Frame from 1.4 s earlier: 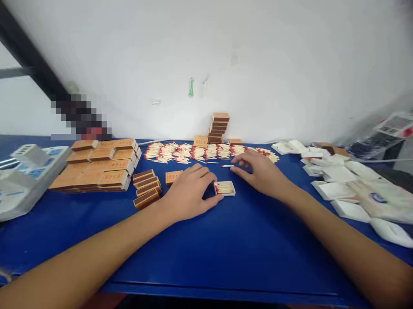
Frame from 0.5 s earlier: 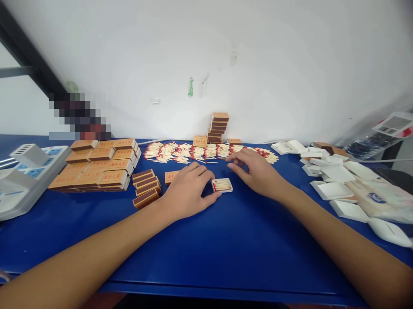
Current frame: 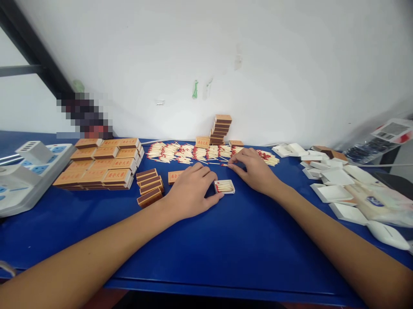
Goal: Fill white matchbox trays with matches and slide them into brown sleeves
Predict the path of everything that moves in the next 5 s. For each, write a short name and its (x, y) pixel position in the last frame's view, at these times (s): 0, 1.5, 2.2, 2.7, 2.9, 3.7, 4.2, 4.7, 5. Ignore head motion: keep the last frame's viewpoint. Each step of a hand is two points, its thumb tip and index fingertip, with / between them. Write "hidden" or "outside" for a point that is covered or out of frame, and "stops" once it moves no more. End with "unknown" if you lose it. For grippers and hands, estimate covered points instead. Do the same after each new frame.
red-tipped matches: (226, 165) (228, 163) (223, 181) hidden hidden hidden hidden hidden hidden
red-tipped matches: hidden hidden (213, 162) (213, 162) (213, 163) (225, 182) hidden hidden hidden
right hand: (230, 165)/(229, 166) (232, 162)/(235, 167) (225, 180)/(228, 184) (216, 163)/(216, 162) (216, 161)/(219, 165) (228, 181)/(231, 183) (220, 186)/(222, 189) (255, 157)/(256, 161) (257, 161)/(258, 165)

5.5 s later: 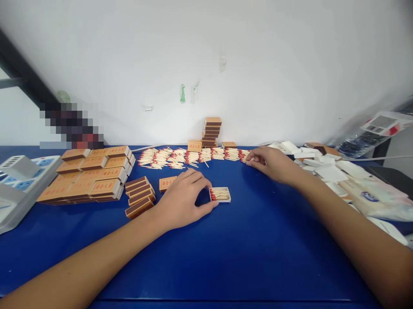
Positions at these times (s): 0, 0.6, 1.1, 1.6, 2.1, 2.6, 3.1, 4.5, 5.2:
white matchbox tray: (220, 195) (215, 188) (216, 189) (218, 191) (217, 191) (225, 201) (231, 212) (222, 196) (220, 199)
red-tipped matches: (246, 162) (242, 164) (240, 168) (218, 187) (218, 188) hidden hidden hidden hidden
red-tipped matches: hidden hidden hidden hidden hidden (193, 169) (193, 169) (225, 188) (221, 196)
left hand: (216, 202)/(212, 192) (213, 195)/(208, 188) (214, 195)/(207, 189) (216, 197)/(210, 189) (215, 197)/(210, 190) (221, 209)/(215, 198) (227, 223)/(221, 210) (222, 209)/(220, 179) (227, 210)/(218, 191)
right hand: (246, 162)/(248, 164) (240, 167)/(242, 166) (244, 165)/(247, 170) (222, 185)/(225, 187) (225, 185)/(226, 189) (207, 164)/(212, 165) (194, 168)/(199, 171) (230, 182)/(236, 187) (226, 192)/(231, 197)

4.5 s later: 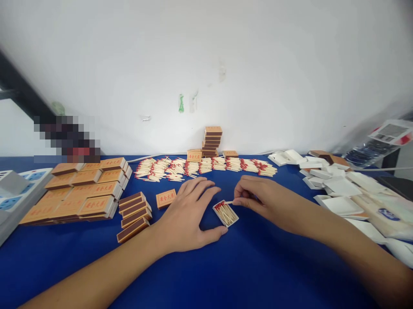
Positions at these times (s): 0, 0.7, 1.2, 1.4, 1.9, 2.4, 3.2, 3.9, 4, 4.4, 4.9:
white matchbox tray: (226, 214) (224, 217) (225, 217) (224, 216) (223, 214) (223, 214) (223, 213) (222, 213) (220, 209) (218, 204) (221, 208)
red-tipped matches: (228, 203) (224, 212) hidden hidden hidden hidden hidden hidden hidden hidden hidden
red-tipped matches: hidden hidden hidden hidden hidden (234, 177) (235, 182) (231, 183) (231, 181) (219, 203) hidden
left hand: (225, 229)/(223, 194) (231, 231)/(221, 207) (222, 225)/(217, 210) (223, 225)/(215, 210) (221, 225)/(216, 210) (220, 222)/(217, 210) (220, 221)/(216, 209) (219, 221)/(216, 208) (217, 218)/(214, 208) (214, 212)/(212, 204) (217, 216)/(213, 207)
right hand: (233, 198)/(240, 203) (230, 208)/(236, 214) (226, 212)/(230, 214) (226, 212)/(232, 217) (241, 172)/(236, 170) (240, 175)/(245, 180) (242, 179)/(246, 185) (238, 180)/(242, 185) (238, 180)/(241, 185) (229, 201)/(230, 207) (237, 178)/(232, 178)

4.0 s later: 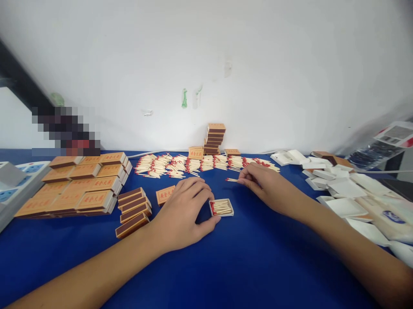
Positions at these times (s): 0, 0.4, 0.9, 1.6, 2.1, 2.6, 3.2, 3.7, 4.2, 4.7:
white matchbox tray: (221, 208) (220, 203) (222, 207) (218, 200) (218, 201) (219, 202) stops
red-tipped matches: (233, 180) (220, 201) hidden hidden hidden hidden hidden hidden hidden hidden
red-tipped matches: hidden hidden hidden (225, 189) (219, 197) (219, 201) hidden hidden hidden hidden
red-tipped matches: hidden hidden hidden hidden hidden hidden hidden (264, 173) (242, 189) (224, 198)
left hand: (218, 216)/(215, 206) (215, 211)/(213, 202) (218, 214)/(215, 205) (213, 207)/(210, 200) (214, 208)/(211, 200) (217, 210)/(214, 202) (217, 212)/(216, 198) (217, 212)/(217, 198) (217, 212)/(218, 192) (216, 212)/(218, 188)
right hand: (240, 179)/(242, 184) (230, 200)/(232, 206) (239, 177)/(234, 177) (231, 185)/(232, 191) (229, 196)/(227, 199) (227, 197)/(227, 203) (265, 173)/(266, 176) (266, 173)/(270, 178) (246, 188)/(250, 192) (233, 194)/(236, 199)

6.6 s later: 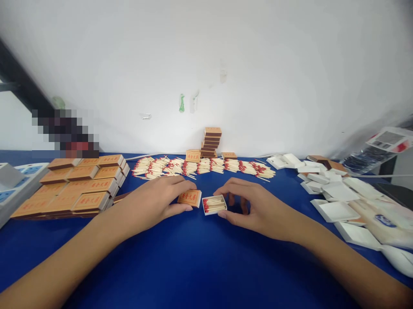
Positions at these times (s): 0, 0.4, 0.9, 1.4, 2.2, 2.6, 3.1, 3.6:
white matchbox tray: (214, 204) (215, 204) (215, 203) (216, 198) (218, 191) (216, 189) (218, 187) hidden
brown matchbox sleeve: (190, 198) (192, 199) (193, 198) (193, 197) (195, 193) (197, 190) (200, 188) (205, 186)
left hand: (193, 205)/(197, 194) (197, 206)/(201, 197) (193, 202)/(200, 196) (193, 200)/(203, 194) (196, 198)/(203, 191) (197, 195)/(201, 184) (200, 195)/(204, 182) (206, 192)/(206, 174)
right hand: (221, 212)/(215, 202) (221, 211)/(212, 199) (220, 207)/(212, 196) (221, 201)/(214, 190) (222, 196)/(219, 185) (221, 195)/(217, 181) (220, 194)/(216, 174) (213, 215)/(215, 173)

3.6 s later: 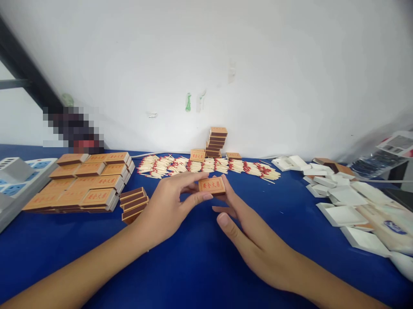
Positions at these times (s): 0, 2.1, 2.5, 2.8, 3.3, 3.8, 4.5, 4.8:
brown matchbox sleeve: (212, 185) hidden (52, 184) stops
white matchbox tray: hidden hidden hidden hidden (298, 161) (292, 162) (221, 208) (222, 209)
right hand: (219, 214)/(221, 172) (224, 199)/(216, 186) (227, 196)/(219, 192) (252, 173)/(251, 179) (307, 161)/(306, 165) (283, 163)/(284, 168) (267, 175)/(270, 176) (263, 178)/(272, 183)

